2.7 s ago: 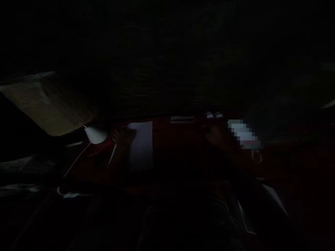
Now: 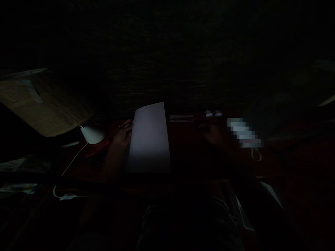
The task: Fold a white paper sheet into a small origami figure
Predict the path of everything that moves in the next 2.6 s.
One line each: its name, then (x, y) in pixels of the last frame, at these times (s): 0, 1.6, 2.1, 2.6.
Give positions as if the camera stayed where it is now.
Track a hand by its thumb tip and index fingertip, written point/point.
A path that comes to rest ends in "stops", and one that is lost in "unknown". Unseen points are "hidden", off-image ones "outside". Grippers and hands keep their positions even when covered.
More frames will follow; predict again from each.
white paper sheet: (150, 138) (172, 138) (176, 128) (177, 137)
left hand: (133, 126)/(131, 120) (153, 126)/(151, 123) (161, 123)/(164, 124) (163, 125)/(165, 125)
right hand: (199, 130)/(196, 130) (191, 126)/(190, 129) (190, 119)/(190, 120) (191, 119)/(191, 120)

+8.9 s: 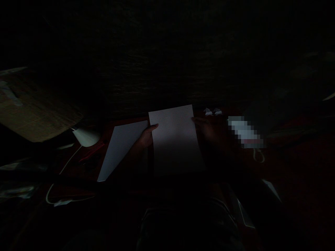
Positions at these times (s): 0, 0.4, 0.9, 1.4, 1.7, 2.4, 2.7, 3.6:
left hand: (157, 124)/(161, 125) (158, 123)/(163, 124) (158, 124)/(162, 125) (159, 126)/(163, 125) (159, 124)/(163, 123) (160, 125)/(162, 123) (160, 126)/(162, 121) (159, 128)/(158, 116)

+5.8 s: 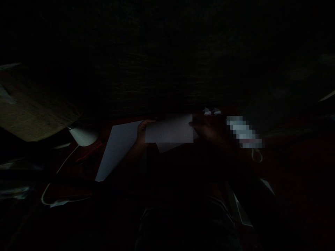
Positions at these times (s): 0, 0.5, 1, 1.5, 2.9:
white paper sheet: (170, 130) (176, 125) (177, 125) (175, 123) (174, 121)
left hand: (154, 124)/(154, 123) (149, 121)/(158, 117) (161, 127)/(156, 116) (163, 127)/(155, 114) (161, 127)/(158, 122)
right hand: (188, 123)/(189, 119) (193, 120)/(195, 115) (193, 119)/(195, 117) (189, 122)/(190, 113) (185, 124)/(186, 117)

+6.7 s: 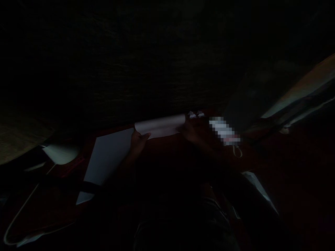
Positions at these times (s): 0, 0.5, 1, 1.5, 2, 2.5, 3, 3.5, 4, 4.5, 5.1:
white paper sheet: (161, 126) (159, 127) (156, 128) (161, 129) (159, 128) (159, 129) (160, 128) (160, 128) (161, 129) (161, 129) (162, 133)
right hand: (174, 128)/(173, 117) (175, 129)/(173, 122) (174, 129)/(172, 122) (175, 129)/(173, 122) (173, 127)/(172, 125) (173, 127)/(172, 124) (173, 127)/(173, 124) (174, 129)/(174, 125) (176, 129)/(175, 121) (176, 130)/(174, 123) (176, 132)/(174, 127)

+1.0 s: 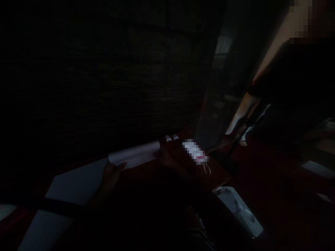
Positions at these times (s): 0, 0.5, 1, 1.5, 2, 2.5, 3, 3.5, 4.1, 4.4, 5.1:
white paper sheet: (135, 155) (139, 155) (138, 155) (138, 155) (138, 154) (139, 154) (140, 155) (140, 155) (141, 160) (142, 162) (143, 165)
left hand: (128, 161)/(122, 161) (128, 161)/(124, 157) (125, 162)/(122, 156) (124, 162)/(122, 154) (126, 161)/(123, 157) (126, 161)/(123, 157) (126, 163)/(124, 156) (126, 163)/(123, 153) (134, 164)/(134, 150) (137, 169)/(138, 153) (138, 169)/(140, 155)
right hand: (153, 154)/(150, 146) (153, 153)/(152, 147) (152, 152)/(151, 149) (151, 152)/(151, 149) (151, 152)/(151, 149) (152, 154)/(152, 149) (154, 153)/(153, 146) (155, 154)/(153, 147) (155, 157)/(153, 151) (153, 159)/(150, 152) (153, 161)/(150, 149)

